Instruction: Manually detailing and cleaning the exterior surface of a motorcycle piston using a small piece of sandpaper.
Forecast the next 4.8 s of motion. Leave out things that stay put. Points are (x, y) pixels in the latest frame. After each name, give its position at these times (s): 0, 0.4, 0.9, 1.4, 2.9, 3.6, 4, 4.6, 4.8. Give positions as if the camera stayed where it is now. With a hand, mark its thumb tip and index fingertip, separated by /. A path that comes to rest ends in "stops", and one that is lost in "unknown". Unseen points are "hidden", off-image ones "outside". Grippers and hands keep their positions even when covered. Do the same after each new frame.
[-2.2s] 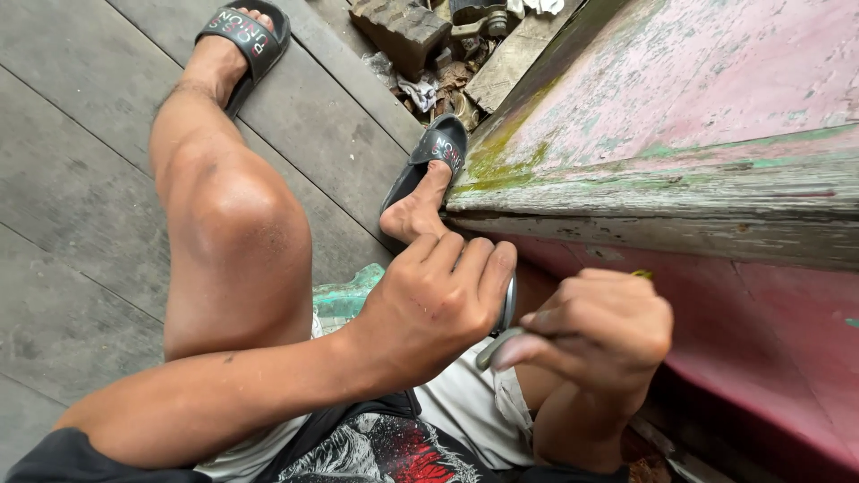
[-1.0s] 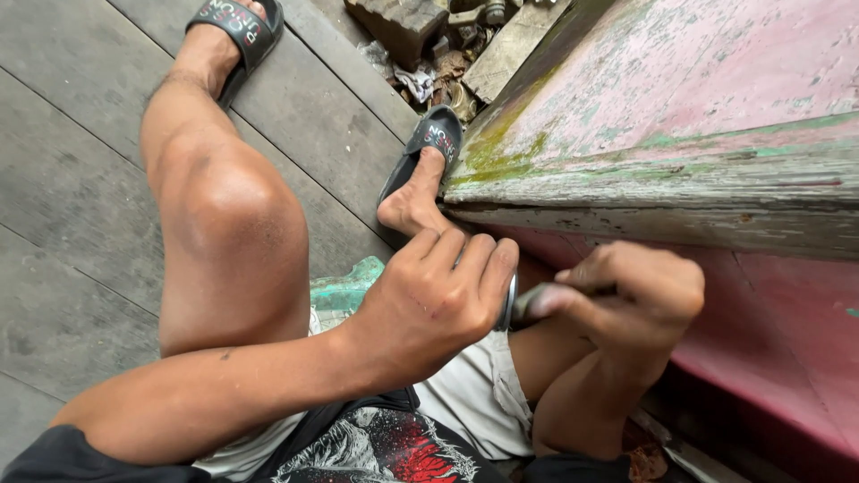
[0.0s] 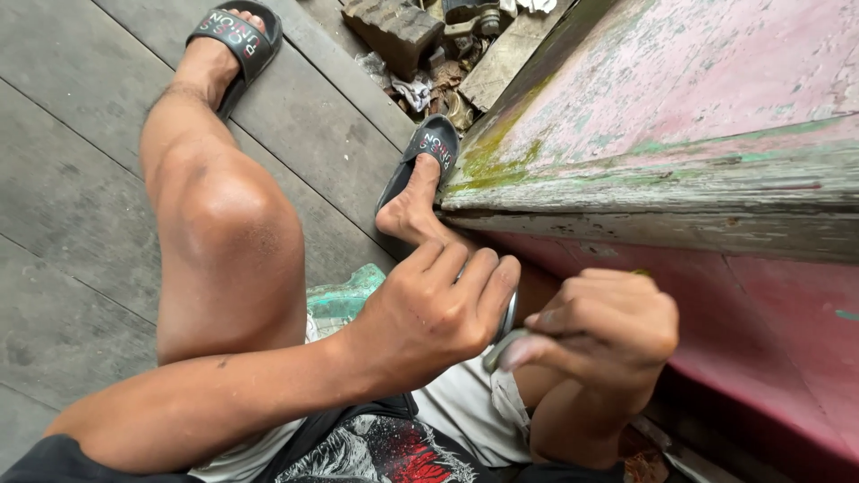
gray metal piston: (491, 311) (489, 312) (490, 310) (486, 274) (489, 296) (489, 306) (491, 312) (491, 302) (491, 303)
yellow stick tool wrapped in sandpaper: (558, 319) (569, 296) (570, 297) (536, 272) (556, 315) (567, 310) (570, 314) (582, 305) (560, 325)
left hand: (485, 282)/(493, 269) (485, 286)/(494, 273) (487, 287)/(495, 266) (496, 325)/(496, 216) (484, 325)/(503, 241) (463, 324)/(509, 250) (464, 318)/(511, 253) (473, 304)/(515, 244) (482, 289)/(514, 243)
right hand: (495, 367)/(539, 338) (518, 312)/(560, 299) (513, 313)/(552, 305) (478, 341)/(508, 218) (503, 360)/(538, 327) (516, 344)/(555, 324) (515, 362)/(556, 334) (519, 340)/(567, 316) (487, 384)/(529, 348)

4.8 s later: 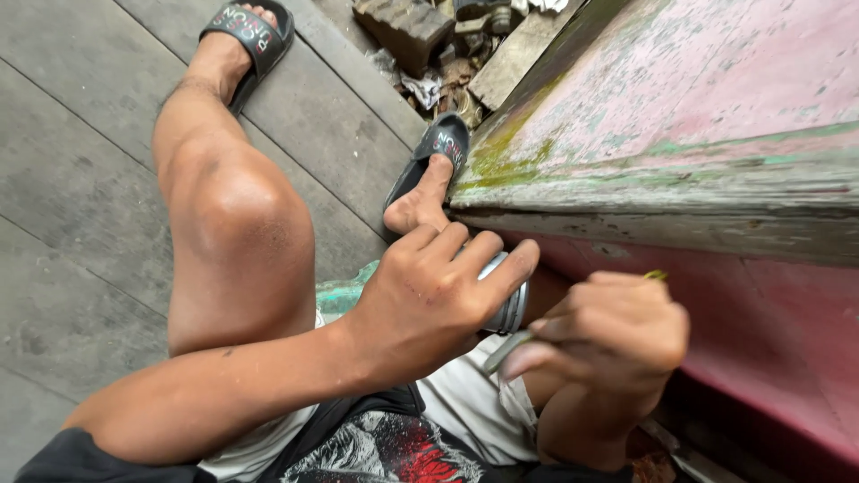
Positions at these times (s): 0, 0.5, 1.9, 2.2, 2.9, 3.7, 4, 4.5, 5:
yellow stick tool wrapped in sandpaper: (569, 321) (565, 327) (580, 322) (577, 325) (577, 332) (584, 326) (574, 335) (584, 322) (592, 309)
left hand: (491, 284)/(524, 237) (496, 285)/(522, 240) (503, 287)/(533, 241) (493, 295)/(531, 242) (473, 337)/(523, 255) (491, 346)/(522, 257) (482, 337)/(522, 252) (496, 290)/(524, 243) (503, 295)/(540, 249)
right hand: (495, 379)/(538, 344) (486, 390)/(534, 350) (514, 377)/(547, 349) (516, 369)/(555, 343) (484, 398)/(531, 355) (504, 378)/(550, 355) (478, 392)/(528, 351) (506, 370)/(558, 358) (543, 349)/(573, 324)

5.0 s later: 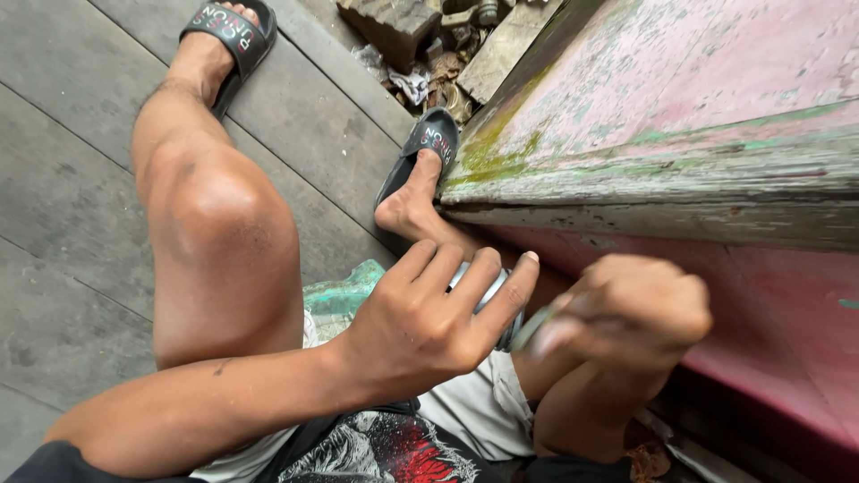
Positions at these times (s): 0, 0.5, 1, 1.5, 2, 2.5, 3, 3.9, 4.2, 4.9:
gray metal piston: (491, 306) (511, 341) (489, 303) (496, 316) (506, 323) (503, 314) (504, 310) (496, 311) (496, 309) (503, 312)
yellow stick tool wrapped in sandpaper: (580, 307) (568, 287) (558, 321) (574, 335) (589, 339) (612, 324) (613, 323) (579, 345) (575, 348) (609, 328)
left hand: (492, 296)/(527, 249) (524, 390)/(527, 321) (491, 334)/(501, 257) (479, 332)/(519, 261) (502, 311)/(531, 263) (508, 305)/(530, 269) (515, 293)/(532, 271) (514, 300)/(530, 282) (517, 301)/(531, 277) (515, 295)/(532, 273)
right hand: (532, 348)/(562, 323) (522, 308)/(554, 285) (497, 382)/(541, 343) (485, 404)/(532, 362) (510, 378)/(558, 363) (539, 361)/(595, 337) (539, 366)/(595, 334) (501, 415)/(554, 373) (496, 388)/(550, 363) (544, 367)/(593, 339)

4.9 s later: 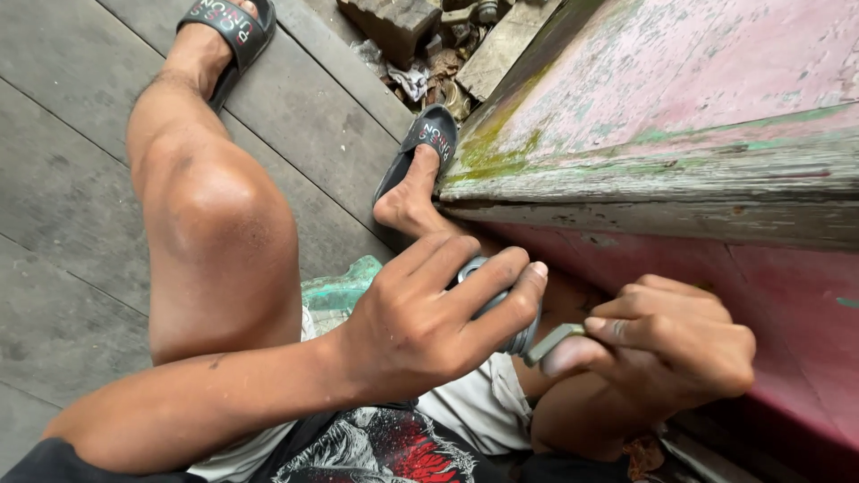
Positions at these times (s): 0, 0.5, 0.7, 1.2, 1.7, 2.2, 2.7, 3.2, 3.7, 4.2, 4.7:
gray metal piston: (503, 309) (501, 302) (498, 306) (497, 312) (496, 310) (498, 318) (504, 318) (502, 314) (506, 321) (493, 275) (482, 294)
yellow stick tool wrapped in sandpaper: (611, 325) (584, 330) (569, 341) (570, 337) (573, 337) (577, 339) (590, 276) (571, 269) (569, 233) (551, 269) (561, 275)
left hand: (515, 292)/(534, 269) (511, 285)/(529, 259) (506, 300)/(526, 260) (492, 301)/(523, 258) (501, 302)/(522, 261) (501, 309)/(526, 269) (505, 344)/(528, 267) (512, 327)/(526, 259) (509, 327)/(530, 273) (495, 307)/(505, 211) (486, 340)/(486, 279)
right hand: (545, 365)/(594, 336) (503, 386)/(559, 353) (485, 407)/(536, 363) (491, 388)/(545, 355) (497, 384)/(550, 355) (503, 394)/(555, 357) (583, 339)/(586, 224) (513, 358)/(561, 214) (544, 238)/(545, 196) (489, 328)/(513, 232) (523, 355)/(531, 230)

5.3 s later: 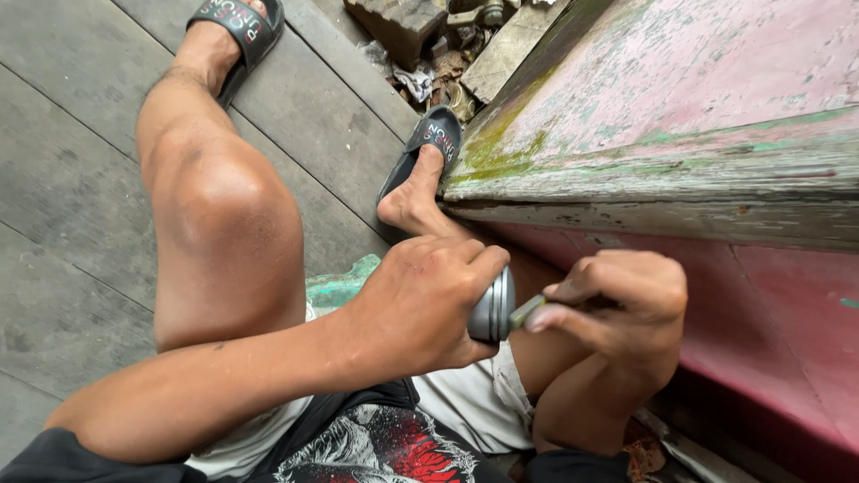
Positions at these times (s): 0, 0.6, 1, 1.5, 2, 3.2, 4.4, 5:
gray metal piston: (489, 303) (490, 316) (490, 314) (488, 306) (487, 302) (493, 308) (467, 292) (475, 259)
yellow stick tool wrapped in sandpaper: (568, 297) (556, 334) (578, 316) (570, 311) (568, 313) (589, 298) (534, 293) (539, 258)
left hand: (489, 332)/(483, 280) (471, 316)/(491, 283) (468, 306)/(491, 283) (473, 294)/(493, 269) (479, 286)/(495, 256) (474, 301)/(503, 262) (473, 319)/(480, 256) (499, 284)/(492, 255)
right hand: (513, 344)/(549, 311) (474, 402)/(518, 357) (508, 371)/(549, 349) (486, 364)/(540, 358) (488, 363)/(535, 341) (529, 318)/(577, 316) (510, 298)/(521, 295) (531, 278)/(536, 244)

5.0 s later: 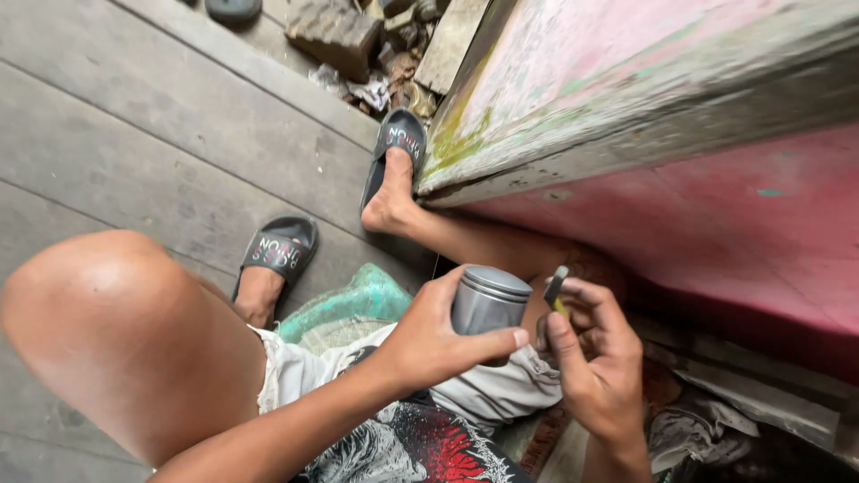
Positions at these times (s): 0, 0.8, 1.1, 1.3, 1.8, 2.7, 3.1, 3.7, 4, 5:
gray metal piston: (489, 307) (467, 319) (463, 320) (469, 333) (484, 366) (470, 381) (479, 382) (479, 365) (483, 362) (494, 363)
yellow stick tool wrapped in sandpaper: (558, 303) (510, 315) (506, 320) (536, 305) (571, 313) (549, 336) (565, 344) (560, 370) (568, 359) (583, 352)
left hand: (516, 339)/(507, 301) (461, 270)/(477, 309) (458, 270)/(462, 314) (458, 273)/(470, 321) (485, 286)/(500, 345) (473, 312)/(453, 367) (493, 319)/(461, 370) (487, 406)/(488, 348) (498, 395)/(477, 347) (499, 396)/(489, 337)
right hand: (550, 325)/(556, 288) (506, 331)/(503, 308) (506, 334)/(502, 307) (524, 316)/(521, 289) (535, 301)/(548, 289) (499, 341)/(507, 335) (520, 334)/(533, 334) (500, 361)/(529, 351) (524, 331)/(543, 333) (546, 319)/(575, 318)

